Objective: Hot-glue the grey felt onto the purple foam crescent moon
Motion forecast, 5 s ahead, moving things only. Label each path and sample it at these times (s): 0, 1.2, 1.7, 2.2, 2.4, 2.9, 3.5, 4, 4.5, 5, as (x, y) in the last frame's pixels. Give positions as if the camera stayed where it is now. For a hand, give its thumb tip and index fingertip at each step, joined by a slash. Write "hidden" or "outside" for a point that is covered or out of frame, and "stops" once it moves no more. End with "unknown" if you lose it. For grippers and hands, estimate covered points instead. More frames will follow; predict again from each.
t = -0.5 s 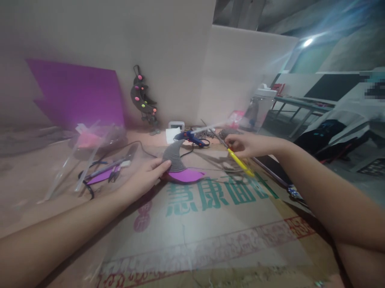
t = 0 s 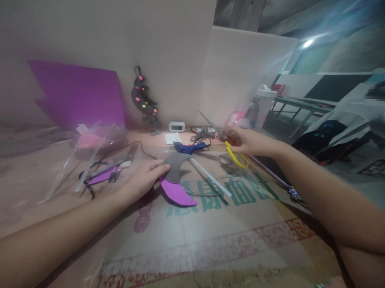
grey felt and purple foam crescent: (174, 180) (178, 184) (180, 182) (176, 168) (176, 168) (176, 167) (174, 167) (177, 167) (176, 170) (174, 174)
scissors with red and yellow handles: (227, 142) (227, 164) (228, 160) (229, 156) (231, 155) (232, 150) (203, 159) (198, 166) (200, 167) (199, 169)
blue hot glue gun: (187, 148) (187, 135) (182, 132) stops
left hand: (172, 167)/(170, 175) (177, 171)/(176, 181) (178, 171)/(181, 178) (172, 160)/(174, 169) (172, 160)/(173, 169) (170, 159)/(170, 166) (167, 157)/(168, 168) (170, 161)/(169, 168) unknown
right hand: (227, 150)/(225, 138) (196, 141)/(195, 137) (190, 137)/(191, 138) (220, 143)/(218, 143) (233, 162)/(231, 153) (234, 156)/(233, 150) (205, 163)/(206, 149) (204, 170)/(205, 157) (206, 170)/(207, 158) (205, 172)/(206, 161)

